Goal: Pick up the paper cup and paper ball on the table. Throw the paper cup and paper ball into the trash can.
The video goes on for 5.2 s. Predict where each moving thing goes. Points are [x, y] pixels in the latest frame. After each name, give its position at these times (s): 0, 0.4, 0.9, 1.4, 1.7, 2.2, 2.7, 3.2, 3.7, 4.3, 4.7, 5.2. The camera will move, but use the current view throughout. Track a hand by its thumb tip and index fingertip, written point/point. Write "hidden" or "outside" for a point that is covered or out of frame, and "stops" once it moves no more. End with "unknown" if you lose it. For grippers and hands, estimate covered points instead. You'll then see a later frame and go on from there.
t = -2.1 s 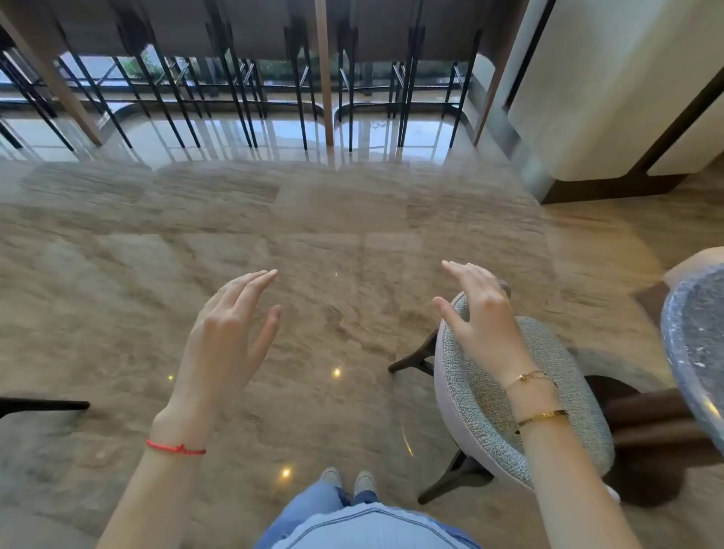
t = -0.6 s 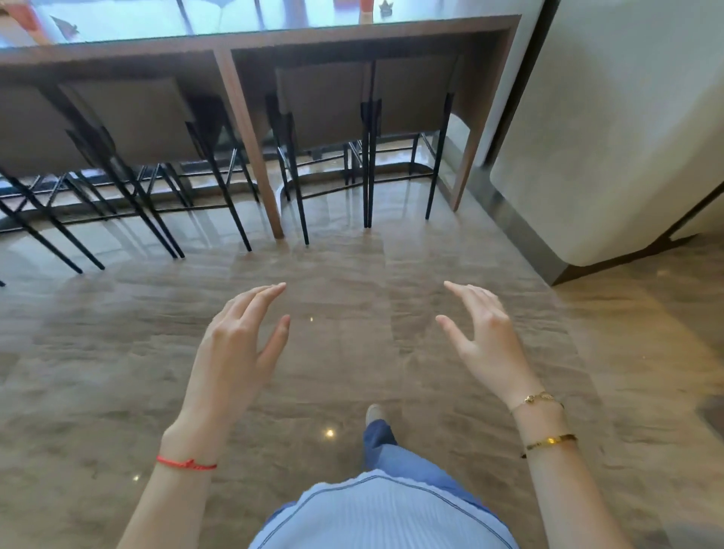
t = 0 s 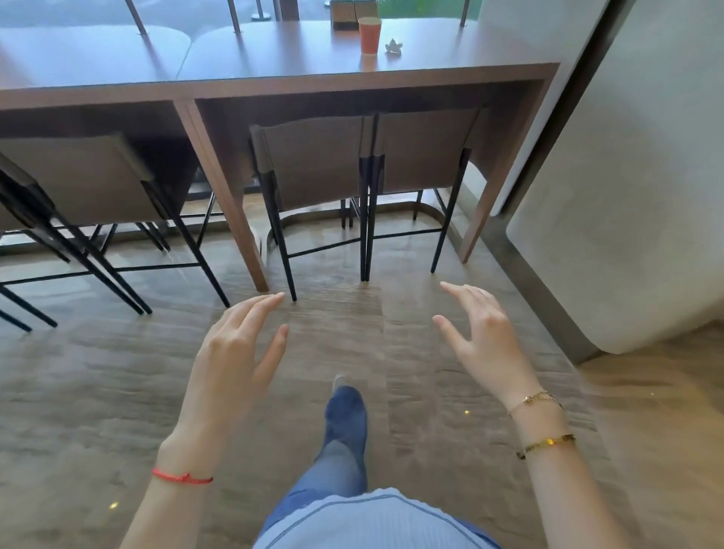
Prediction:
red paper cup: [370, 35] [370, 35] [370, 35] [370, 35] [370, 35] [365, 32] [316, 56] [242, 126] [140, 295] outside outside hidden
crumpled white paper ball: [393, 48] [393, 48] [393, 48] [393, 48] [393, 48] [396, 48] [362, 53] [274, 105] [152, 230] outside outside hidden
left hand: [283, 330]/[280, 298] [309, 153]/[305, 137] [335, 57]/[330, 40] [372, 29]/[352, 6] [377, 36]/[350, 12] [374, 30]/[360, 15] [337, 52]/[310, 37] [270, 119]/[236, 114] [176, 269]/[129, 302] outside outside unknown
right hand: [438, 317]/[444, 284] [409, 163]/[417, 143] [406, 69]/[408, 60] [407, 33]/[405, 26] [395, 44]/[392, 36] [396, 42]/[395, 43] [362, 49]/[360, 47] [275, 100]/[268, 98] [155, 227]/[143, 231] outside outside unknown

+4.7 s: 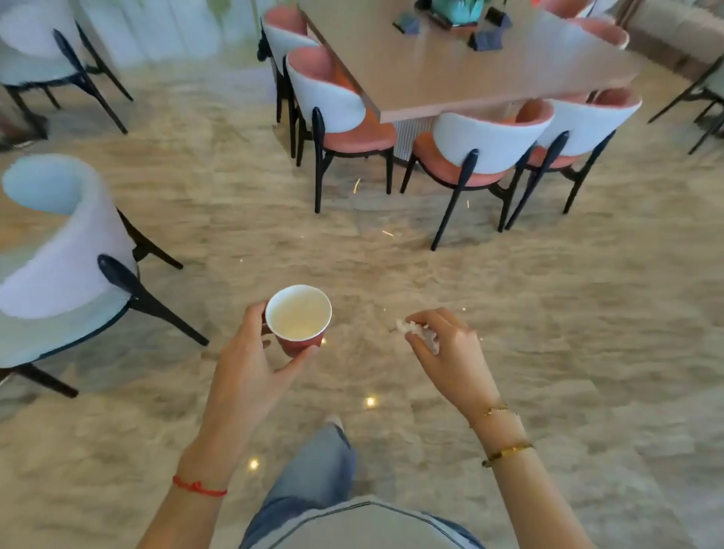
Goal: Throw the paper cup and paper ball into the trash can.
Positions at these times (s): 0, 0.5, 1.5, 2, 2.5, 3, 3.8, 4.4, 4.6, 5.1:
red paper cup: [299, 319] [256, 159] [206, 16] outside outside outside outside outside outside outside
crumpled white paper ball: [419, 333] [336, 165] [258, 22] outside outside outside outside outside outside outside
left hand: [317, 354]/[279, 305] [272, 169]/[242, 139] [218, 13]/[197, 0] outside outside outside outside outside outside outside
right hand: [410, 335]/[409, 322] [329, 165]/[329, 160] [254, 21]/[254, 20] outside outside outside outside outside outside outside

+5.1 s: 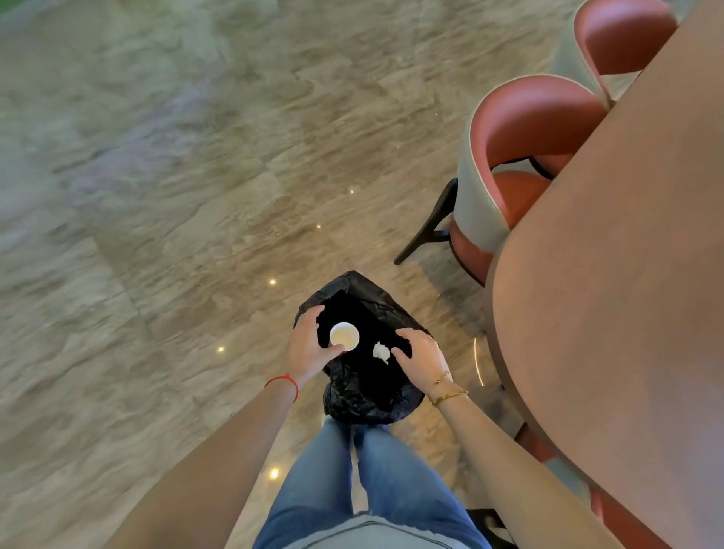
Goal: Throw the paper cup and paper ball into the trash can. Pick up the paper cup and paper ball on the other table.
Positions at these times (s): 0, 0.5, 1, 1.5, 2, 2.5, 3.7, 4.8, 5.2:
red paper cup: [344, 337] [360, 352] [360, 352] hidden hidden hidden hidden hidden hidden
left hand: [346, 345]/[324, 308] [326, 339]/[324, 317] [335, 357]/[335, 330] [340, 470]/[358, 438] outside outside unknown
right hand: [394, 347]/[398, 329] [417, 343]/[423, 317] [460, 383]/[469, 351] outside outside outside unknown

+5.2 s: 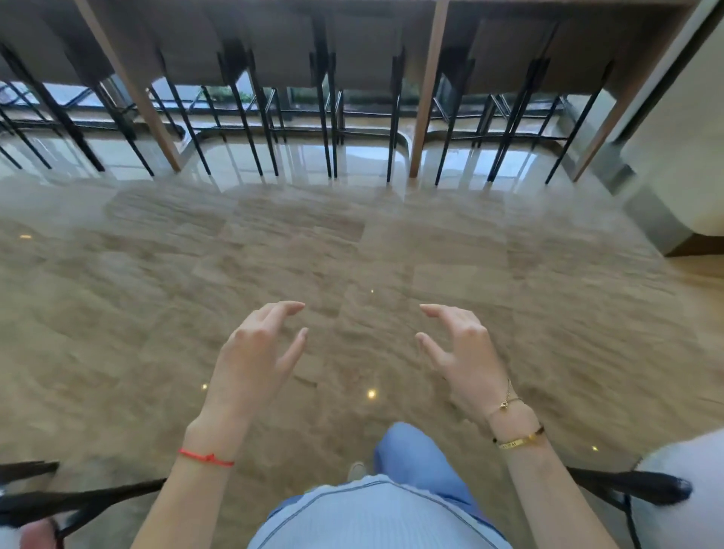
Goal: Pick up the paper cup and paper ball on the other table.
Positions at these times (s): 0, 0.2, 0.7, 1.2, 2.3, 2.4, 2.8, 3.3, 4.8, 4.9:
left hand: [303, 334]/[301, 311] [310, 263]/[308, 245] [323, 128]/[319, 117] [301, 80]/[298, 73] outside outside outside outside outside outside
right hand: [421, 337]/[422, 311] [408, 272]/[410, 252] [387, 135]/[386, 123] [354, 84]/[353, 76] outside outside outside outside outside outside

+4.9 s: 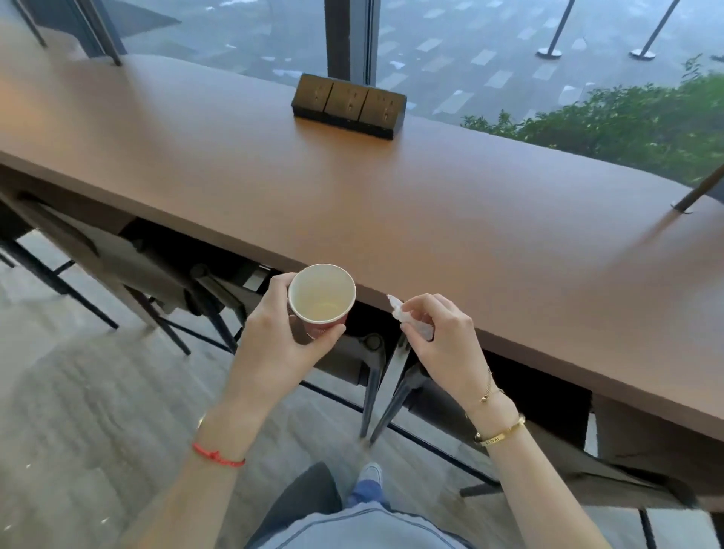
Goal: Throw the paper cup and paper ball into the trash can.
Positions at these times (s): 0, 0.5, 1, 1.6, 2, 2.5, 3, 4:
red paper cup: [322, 300] [77, 532] outside hidden hidden hidden hidden hidden
crumpled white paper ball: [408, 317] [231, 451] outside hidden hidden hidden hidden hidden
left hand: [345, 331]/[310, 281] outside unknown
right hand: [406, 325]/[406, 313] [224, 467]/[216, 452] outside unknown

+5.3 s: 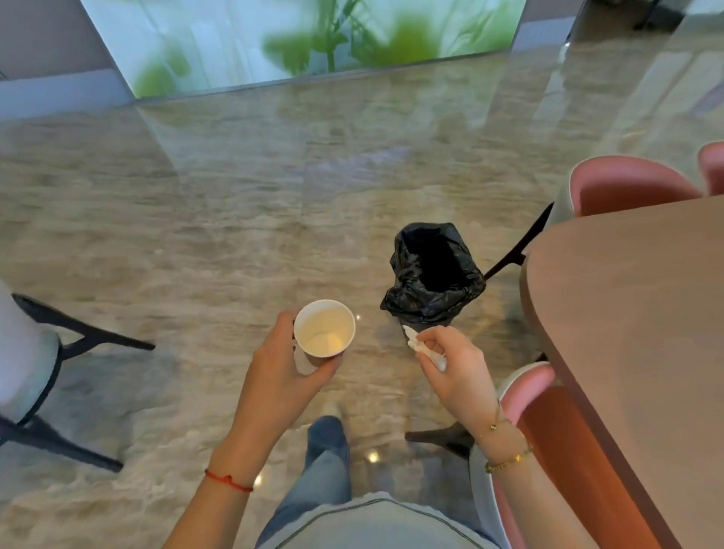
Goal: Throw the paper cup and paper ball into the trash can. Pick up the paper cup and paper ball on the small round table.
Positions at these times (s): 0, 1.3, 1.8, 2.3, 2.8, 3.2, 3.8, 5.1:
red paper cup: [325, 332] [436, 219] [431, 242] [431, 242] hidden hidden hidden hidden
crumpled white paper ball: [423, 346] [463, 211] hidden hidden hidden hidden hidden hidden
left hand: [346, 358]/[317, 317] [447, 192]/[441, 179] [432, 183]/[433, 174] [404, 154]/[407, 147] [337, 169]/[331, 160] [258, 216]/[241, 210] [30, 430]/outside outside
right hand: [422, 353]/[420, 341] [465, 207]/[469, 208] [465, 200]/[470, 199] [462, 169]/[468, 163] [406, 162]/[405, 153] [320, 185]/[312, 177] [121, 312]/[98, 304] outside

